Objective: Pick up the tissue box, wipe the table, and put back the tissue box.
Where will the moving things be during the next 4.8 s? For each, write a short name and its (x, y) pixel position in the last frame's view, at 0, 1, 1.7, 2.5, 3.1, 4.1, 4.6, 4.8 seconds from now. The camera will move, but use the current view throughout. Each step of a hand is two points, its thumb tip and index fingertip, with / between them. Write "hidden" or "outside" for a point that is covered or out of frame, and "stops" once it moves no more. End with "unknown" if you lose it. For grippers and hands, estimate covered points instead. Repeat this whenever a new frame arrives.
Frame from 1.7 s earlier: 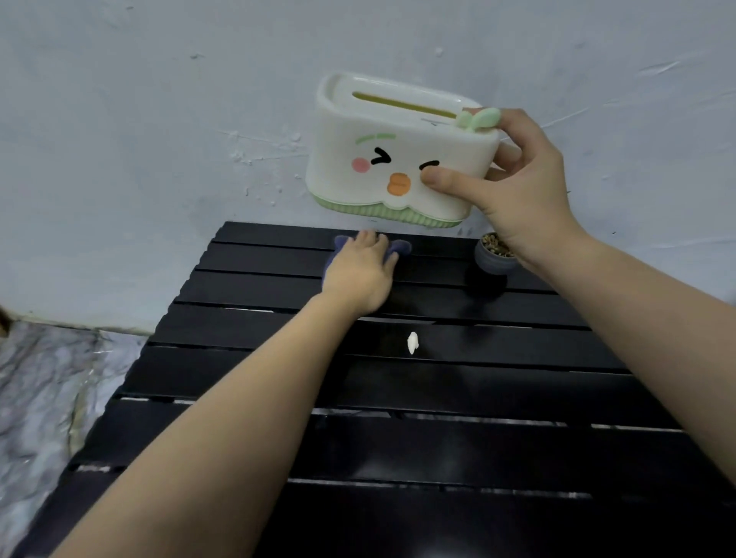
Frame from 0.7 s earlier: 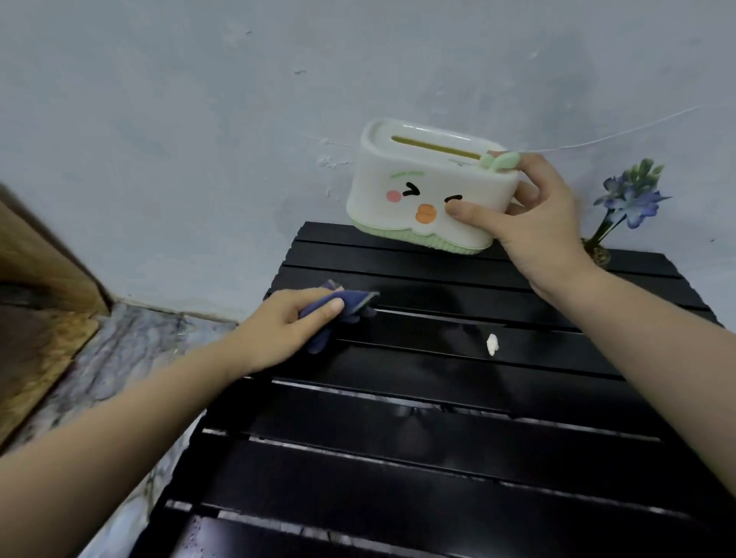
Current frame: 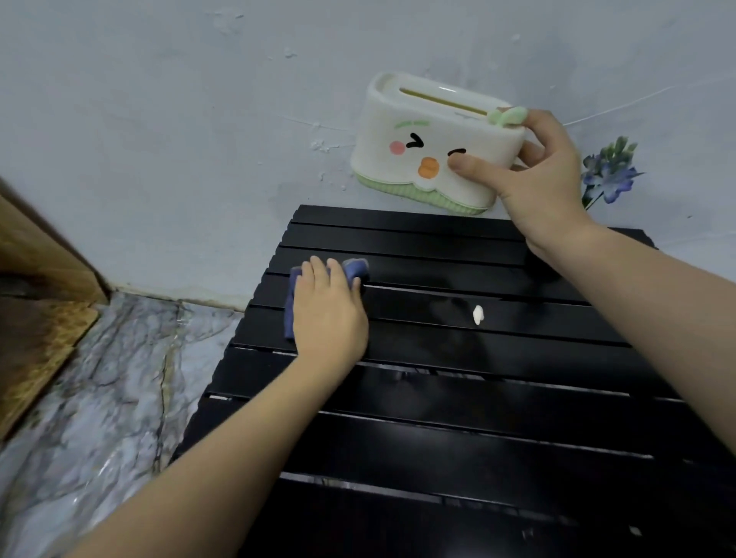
white tissue box with cartoon face: (436, 145) (456, 151) (428, 203) (429, 214) stops
blue cloth: (317, 292) (357, 241) (440, 294) (330, 357) (315, 344) outside (317, 413) (323, 456)
small white paper scrap: (478, 314) (478, 314) (478, 314) (478, 314) (478, 314) outside hidden hidden
left hand: (351, 277)/(330, 266) (390, 230)/(371, 225) (441, 271)/(445, 301) (338, 366)/(355, 337) (337, 353)/(310, 315) outside (328, 403)/(325, 399) (326, 476)/(321, 414)
right hand: (453, 159)/(496, 124) (482, 170)/(516, 136) (443, 218)/(471, 184) (467, 304)/(491, 267) outside outside outside outside

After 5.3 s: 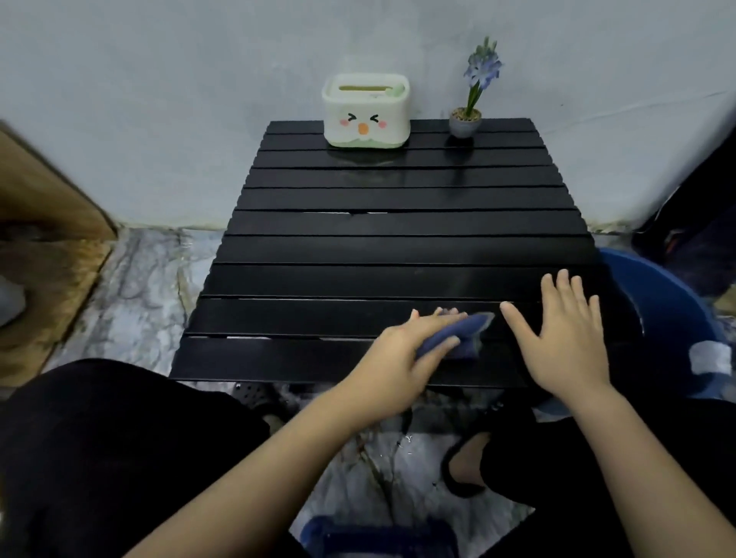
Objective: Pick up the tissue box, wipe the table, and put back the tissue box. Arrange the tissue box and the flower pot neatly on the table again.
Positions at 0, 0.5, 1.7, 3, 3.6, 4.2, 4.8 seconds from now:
blue cloth: (452, 335) (301, 301) (297, 314) (283, 327) (281, 318) stops
left hand: (449, 339)/(462, 312) (304, 316)/(291, 295) (270, 285)/(256, 327) (331, 314)/(304, 272) (342, 244)/(339, 234) (346, 130)/(321, 67) (338, 144)/(324, 93)
right hand: (509, 305)/(552, 276) (509, 305)/(554, 278) (370, 325)/(389, 284) (371, 329)/(390, 287) (375, 256)/(387, 235) (376, 136)/(406, 77) (381, 135)/(400, 89)

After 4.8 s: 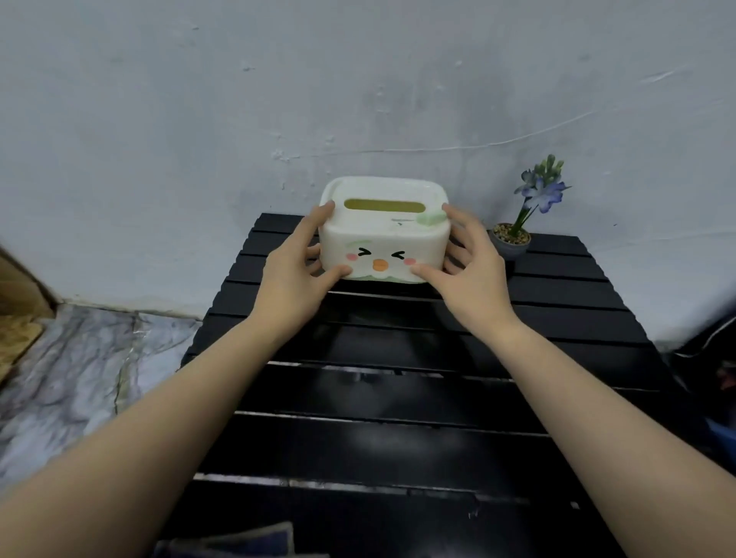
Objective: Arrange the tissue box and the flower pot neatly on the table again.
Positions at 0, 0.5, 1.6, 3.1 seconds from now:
white tissue box with cartoon face: (384, 230) (385, 302) stops
small gray pot with blue flower: (508, 242) (508, 242) (508, 242) (498, 331)
left hand: (347, 270)/(335, 206) (338, 351)/(326, 281) (559, 382)/(556, 335) (495, 430)/(500, 411)
right hand: (410, 266)/(439, 210) (421, 352)/(454, 281) (502, 261)/(503, 223) (494, 361)/(483, 317)

